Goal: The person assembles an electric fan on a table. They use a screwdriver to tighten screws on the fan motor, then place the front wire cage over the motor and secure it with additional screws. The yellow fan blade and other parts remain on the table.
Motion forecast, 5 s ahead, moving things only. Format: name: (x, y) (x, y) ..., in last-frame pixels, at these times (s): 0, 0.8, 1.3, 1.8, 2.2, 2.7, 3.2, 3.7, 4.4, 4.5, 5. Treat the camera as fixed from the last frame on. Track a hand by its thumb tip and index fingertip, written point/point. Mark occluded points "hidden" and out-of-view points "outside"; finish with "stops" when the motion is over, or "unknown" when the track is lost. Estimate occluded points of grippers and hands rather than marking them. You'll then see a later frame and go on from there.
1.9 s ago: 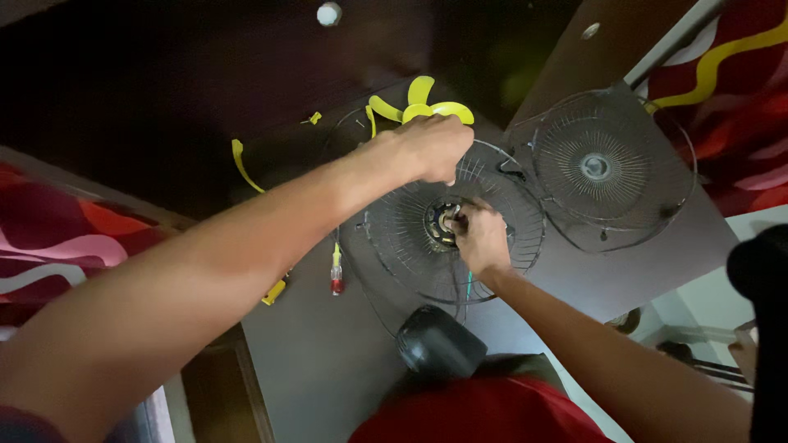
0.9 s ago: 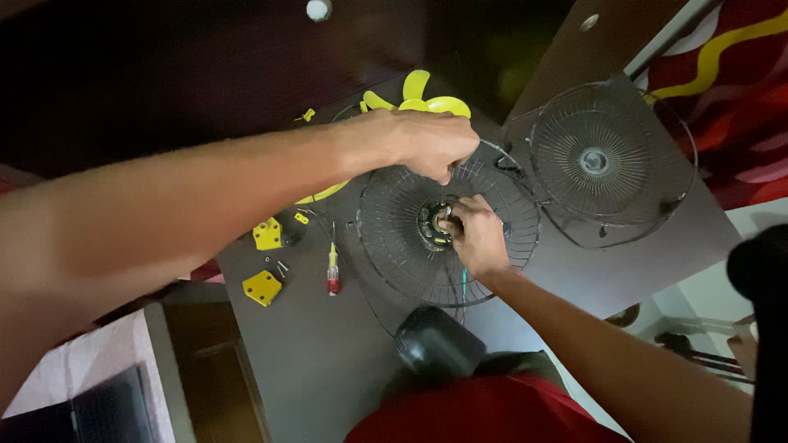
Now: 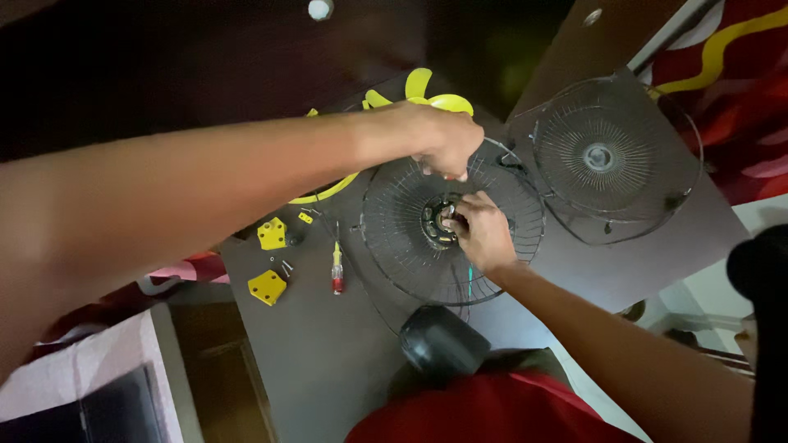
red-handled screwdriver: (446, 182) (444, 186) (444, 184) (443, 187) (444, 188) (439, 189) (443, 190) (442, 192) (444, 194) (443, 195) (439, 202)
left hand: (453, 178)/(437, 175) (435, 168)/(437, 166) (438, 170)/(439, 163) (439, 172)/(442, 165) (437, 174)/(434, 165) (432, 183)/(421, 175) (437, 182)/(434, 179) (440, 176)/(441, 179) (430, 175)/(434, 171) (429, 177)/(434, 173) (432, 188)/(428, 180)

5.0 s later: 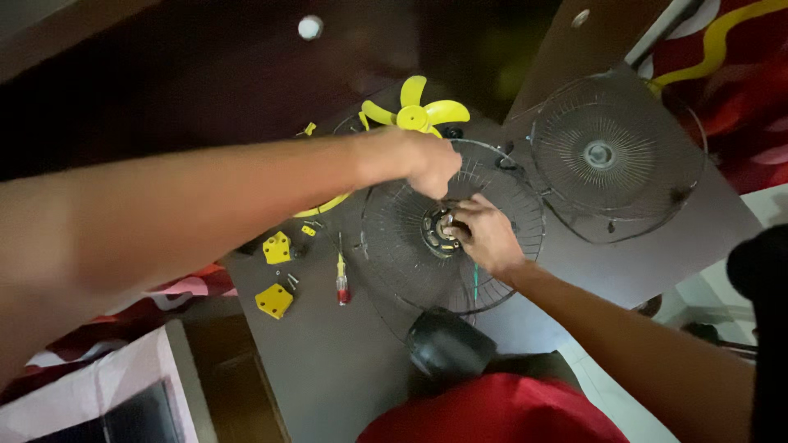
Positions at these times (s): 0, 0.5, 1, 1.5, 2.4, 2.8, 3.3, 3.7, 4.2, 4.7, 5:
red-handled screwdriver: (440, 202) (422, 179) (431, 189) (433, 178) (430, 182) (433, 192) (437, 200) (435, 199) (434, 201) (429, 187) (432, 185)
left hand: (432, 189)/(428, 180) (432, 197)/(418, 195) (432, 194)/(419, 190) (440, 193)/(426, 186) (432, 191)/(423, 188) (424, 189)/(418, 187) (426, 187)/(430, 184) (421, 186)/(422, 183) (421, 190)/(411, 189) (436, 198)/(425, 190) (436, 190)/(427, 190)

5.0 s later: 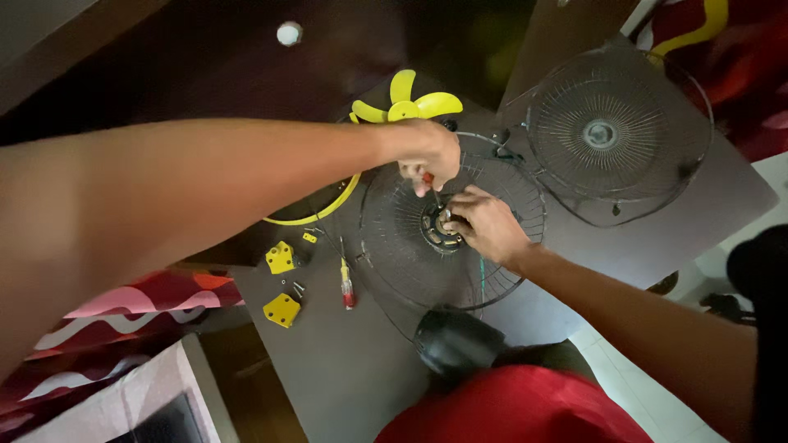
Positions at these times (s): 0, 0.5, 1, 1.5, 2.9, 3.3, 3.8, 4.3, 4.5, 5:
red-handled screwdriver: (428, 180) (437, 192) (442, 197) (444, 196) (447, 199) (434, 193) (426, 194) (432, 187) stops
left hand: (434, 184)/(424, 184) (433, 182)/(430, 188) (421, 181)/(417, 183) (424, 177)/(429, 176) (426, 178)/(431, 175) (416, 194)/(420, 186) (414, 198)/(417, 191) (420, 192)/(419, 180) (415, 189)/(416, 181) (405, 186)/(410, 182)
right hand: (446, 229)/(450, 220) (445, 233)/(445, 225) (445, 232)/(447, 224) (448, 233)/(445, 225) (445, 231)/(447, 223) (448, 230)/(445, 221) (454, 227)/(447, 220) (452, 218)/(446, 205) (450, 223)/(459, 204) (505, 223)/(520, 216)

